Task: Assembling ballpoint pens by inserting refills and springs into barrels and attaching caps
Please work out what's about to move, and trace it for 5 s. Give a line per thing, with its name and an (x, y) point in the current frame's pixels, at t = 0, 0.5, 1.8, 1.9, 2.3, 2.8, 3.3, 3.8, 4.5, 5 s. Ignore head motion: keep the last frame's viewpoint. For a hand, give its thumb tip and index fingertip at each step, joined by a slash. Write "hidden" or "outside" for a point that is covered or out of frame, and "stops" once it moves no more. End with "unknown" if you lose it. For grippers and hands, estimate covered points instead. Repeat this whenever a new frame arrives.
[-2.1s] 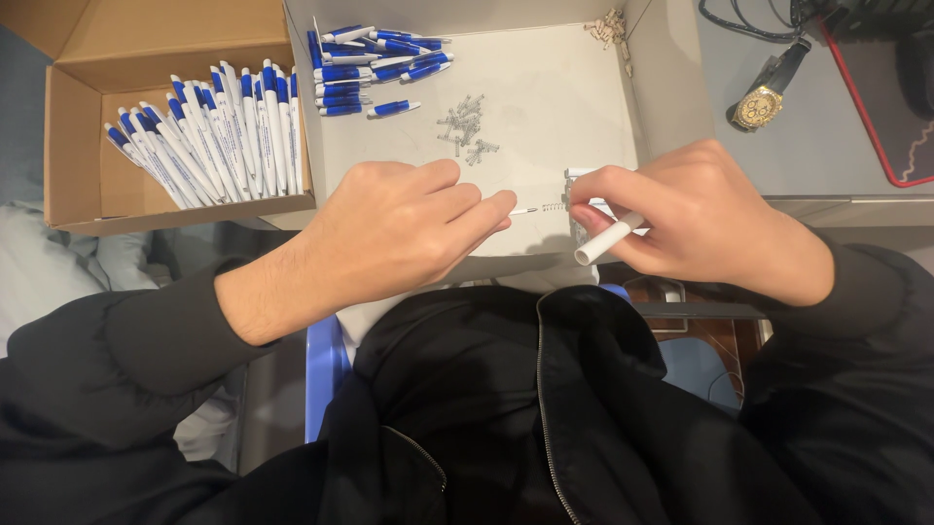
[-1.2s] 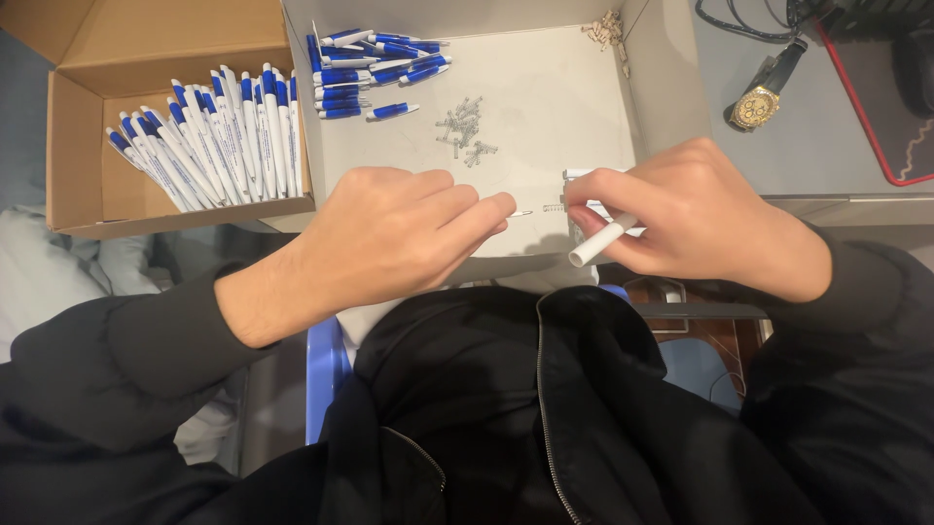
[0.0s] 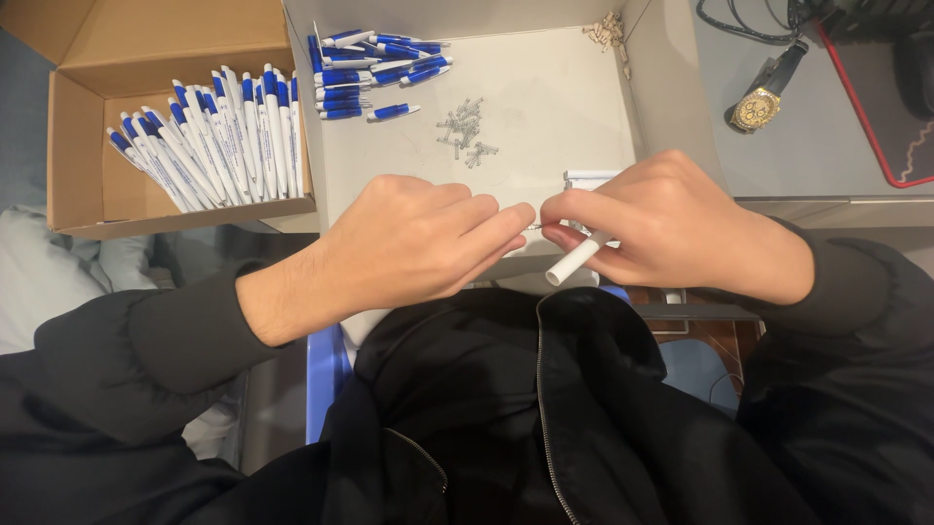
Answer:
white pen barrel: (579, 257) (575, 210) (535, 214) (536, 212) (519, 206) (508, 212) (500, 218) (498, 219) hidden hidden
thin pen refill: (527, 227) (500, 218) hidden hidden hidden hidden hidden hidden hidden hidden
small metal spring: (536, 226) (510, 218) hidden hidden hidden hidden hidden hidden hidden hidden
left hand: (518, 229)/(501, 218) (480, 213)/(466, 218) (496, 213)/(477, 211) (489, 209)/(470, 212) (502, 207)/(466, 209) (506, 214)/(461, 214) (497, 203)/(463, 208) (478, 191)/(464, 208) (493, 192)/(465, 208) (489, 193)/(464, 209)
right hand: (556, 224)/(559, 221) (563, 222)/(558, 191) (564, 158)/(563, 144) (575, 98)/(580, 99) (601, 43)/(630, 64) (651, 50)/(645, 66) (657, 61)/(643, 78) (658, 58)/(643, 78) (626, 53)/(625, 61) (569, 107)/(562, 103)

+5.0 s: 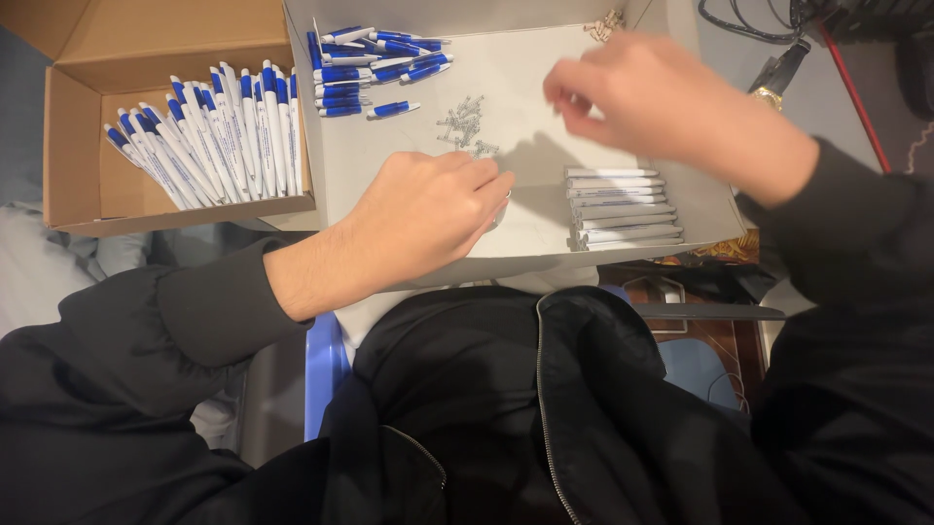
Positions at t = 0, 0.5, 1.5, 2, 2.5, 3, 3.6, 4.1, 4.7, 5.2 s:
white pen barrel: hidden (511, 202) (501, 214) (506, 211) (505, 211) hidden hidden hidden hidden (595, 273)
small beige clicker piece: (556, 111) (520, 192) hidden hidden hidden hidden hidden hidden hidden hidden
blue pen cap with white clip: (391, 109) (391, 109) (391, 109) (391, 109) (391, 109) (411, 111) (411, 117) (445, 175) (481, 268) (522, 257)
left hand: (492, 191)/(466, 207) (506, 206)/(488, 210) (493, 226)/(453, 214) (360, 178)/(365, 191) (348, 132)/(366, 142) (353, 112)/(366, 126) (379, 116)/(372, 120) (414, 199)/(407, 190) (464, 281)/(462, 264) (503, 264)/(509, 252)
right hand: (572, 105)/(565, 102) (541, 193)/(532, 183) (525, 207)/(520, 206) (523, 215)/(498, 196) (521, 210)/(499, 197) (528, 211)/(503, 198) (530, 209)/(514, 198) (686, 173)/(653, 205) (582, 235)/(574, 220) (557, 259)/(536, 247)

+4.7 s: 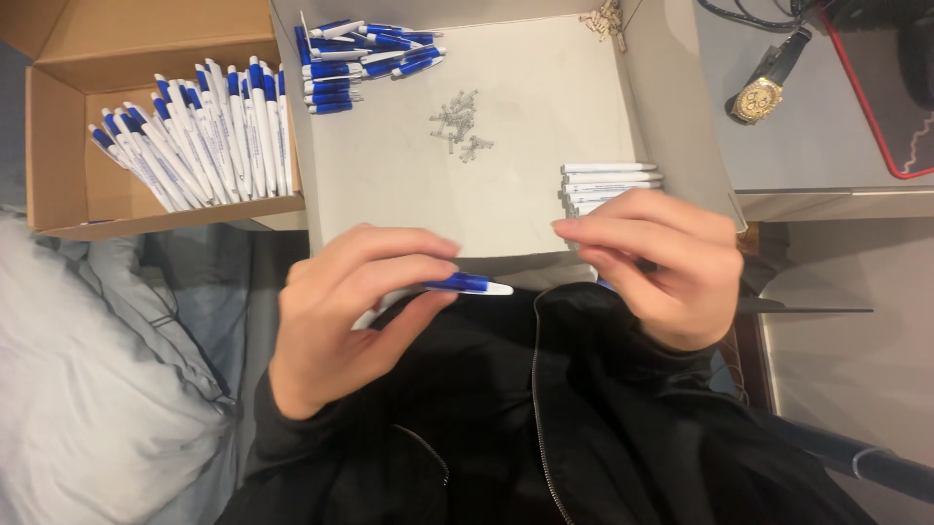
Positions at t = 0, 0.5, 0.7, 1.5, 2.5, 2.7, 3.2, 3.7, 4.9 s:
blue pen cap with white clip: (464, 283) (507, 267) (507, 264) (506, 259) (506, 259) (507, 259) (505, 259) (501, 253) (498, 256)
left hand: (454, 286)/(452, 269) (495, 267)/(500, 255) (498, 266)/(500, 254) (500, 263)/(502, 251) (500, 263)/(501, 251) (501, 262)/(503, 249) (499, 260)/(501, 252) (501, 255)/(500, 245) (507, 258)/(500, 248)
right hand: (576, 235)/(567, 220) (550, 260)/(529, 249) (537, 267)/(515, 249) (536, 264)/(516, 243) (538, 264)/(516, 240) (540, 264)/(517, 240) (537, 264)/(515, 240) (530, 267)/(517, 243) (526, 261)/(532, 245)

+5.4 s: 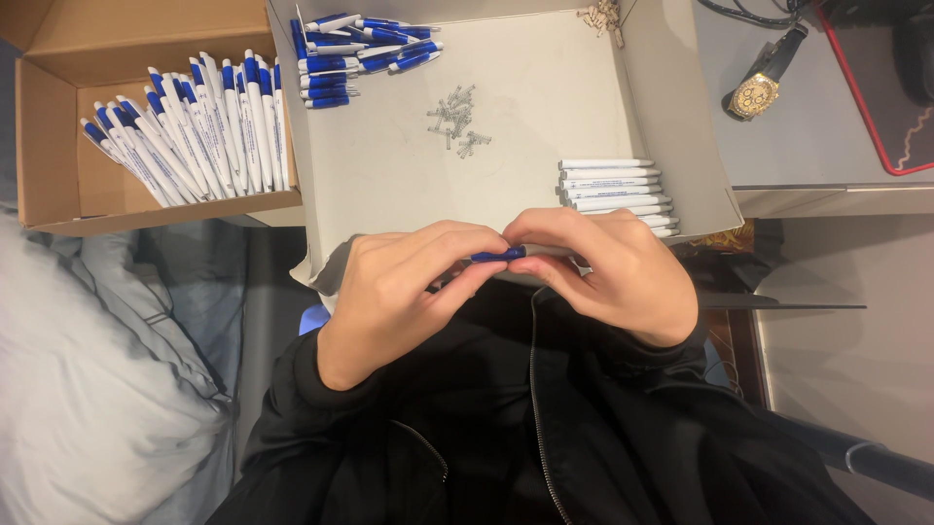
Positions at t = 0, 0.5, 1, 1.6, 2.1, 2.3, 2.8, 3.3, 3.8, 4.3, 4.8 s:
white pen barrel: (566, 255) (560, 259) (552, 266) (546, 252) (537, 268) (537, 265) (539, 268) (540, 272) stops
blue pen cap with white clip: (496, 255) (499, 267) (479, 264) (453, 261) (458, 280) (459, 277) (464, 282) (467, 286) (467, 289) (448, 286) (452, 287)
left hand: (503, 258)/(499, 249) (508, 265)/(508, 256) (513, 265)/(515, 261) (484, 262)/(486, 244) (485, 291)/(502, 253) (487, 284)/(505, 249) (489, 288)/(510, 251) (495, 291)/(518, 252) (495, 289)/(510, 263) (501, 292)/(498, 265) (507, 298)/(504, 266)
right hand: (513, 265)/(510, 232) (514, 271)/(513, 236) (511, 282)/(513, 236) (553, 254)/(544, 237) (551, 280)/(535, 253) (552, 276)/(535, 250) (556, 282)/(538, 254) (563, 276)/(541, 265) (561, 275)/(533, 260) (548, 286)/(534, 258) (547, 289)/(532, 258)

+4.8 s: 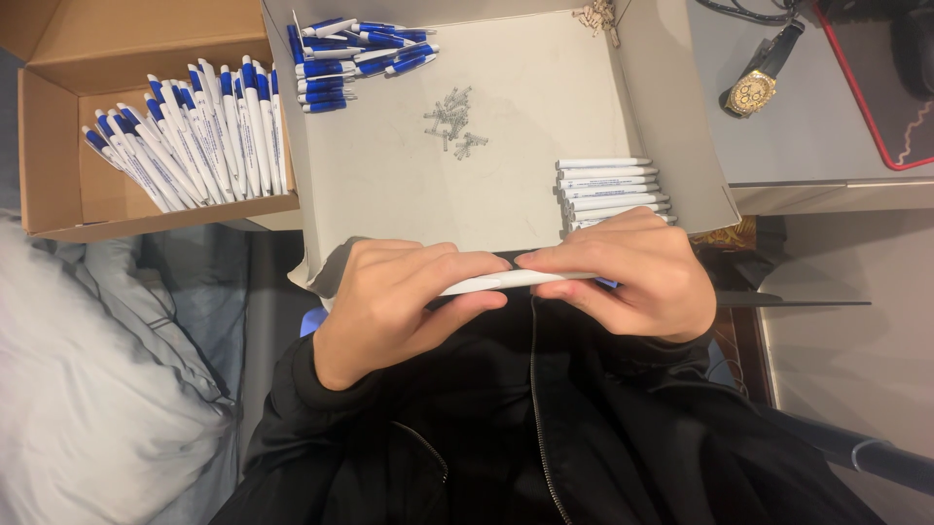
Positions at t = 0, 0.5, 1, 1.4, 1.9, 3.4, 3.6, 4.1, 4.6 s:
left hand: (503, 299)/(500, 268) (507, 295)/(506, 269) (487, 280)/(480, 265) (509, 311)/(489, 265) (498, 297)/(491, 270) (486, 283)/(482, 264) (491, 284)/(483, 268) (494, 292)/(484, 266) (502, 300)/(498, 262)
right hand: (543, 290)/(528, 259) (546, 285)/(530, 274) (550, 267)/(543, 246) (559, 272)/(542, 249) (573, 290)/(545, 274) (560, 270)/(561, 240) (563, 255)/(557, 243) (565, 266)/(557, 245) (578, 280)/(559, 264)

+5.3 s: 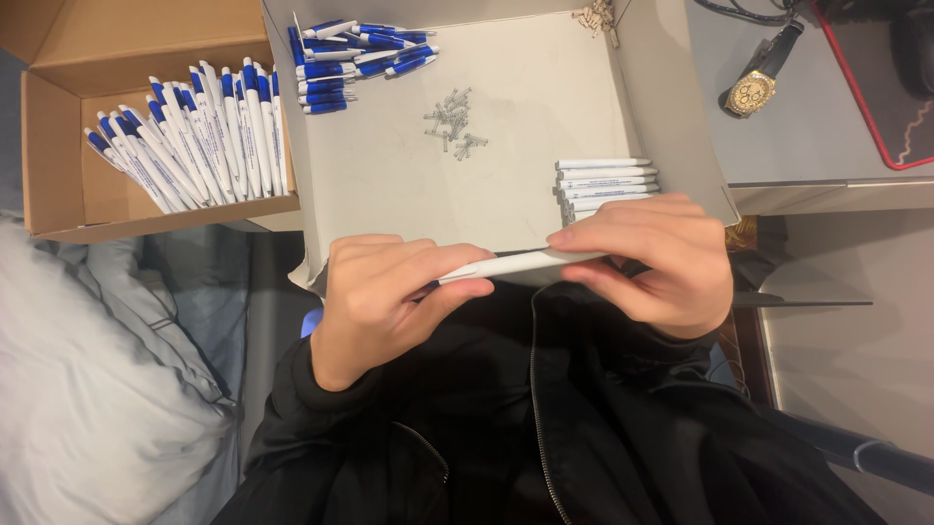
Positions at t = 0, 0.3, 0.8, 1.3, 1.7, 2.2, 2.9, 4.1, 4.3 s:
white pen barrel: (531, 260) (531, 260) (531, 265) (535, 275) (531, 260) (531, 270) (533, 262) (486, 263) (399, 284)
blue pen cap with white clip: (438, 280) (441, 279) (439, 286) (448, 288) (439, 276) (438, 285) (433, 273) (359, 290) (257, 292)
left hand: (490, 284)/(482, 262) (486, 283)/(482, 262) (500, 299)/(488, 263) (498, 296)/(493, 263) (484, 282)/(479, 265) (506, 294)/(490, 260) (474, 297)/(481, 230) (414, 289)/(391, 266) (307, 295)/(289, 268)
right hand: (556, 269)/(558, 237) (562, 257)/(551, 239) (564, 265)/(550, 247) (589, 281)/(594, 288) (552, 262)/(547, 240) (563, 276)/(552, 260) (583, 271)/(568, 247) (562, 247)/(554, 244) (581, 232)/(567, 238)

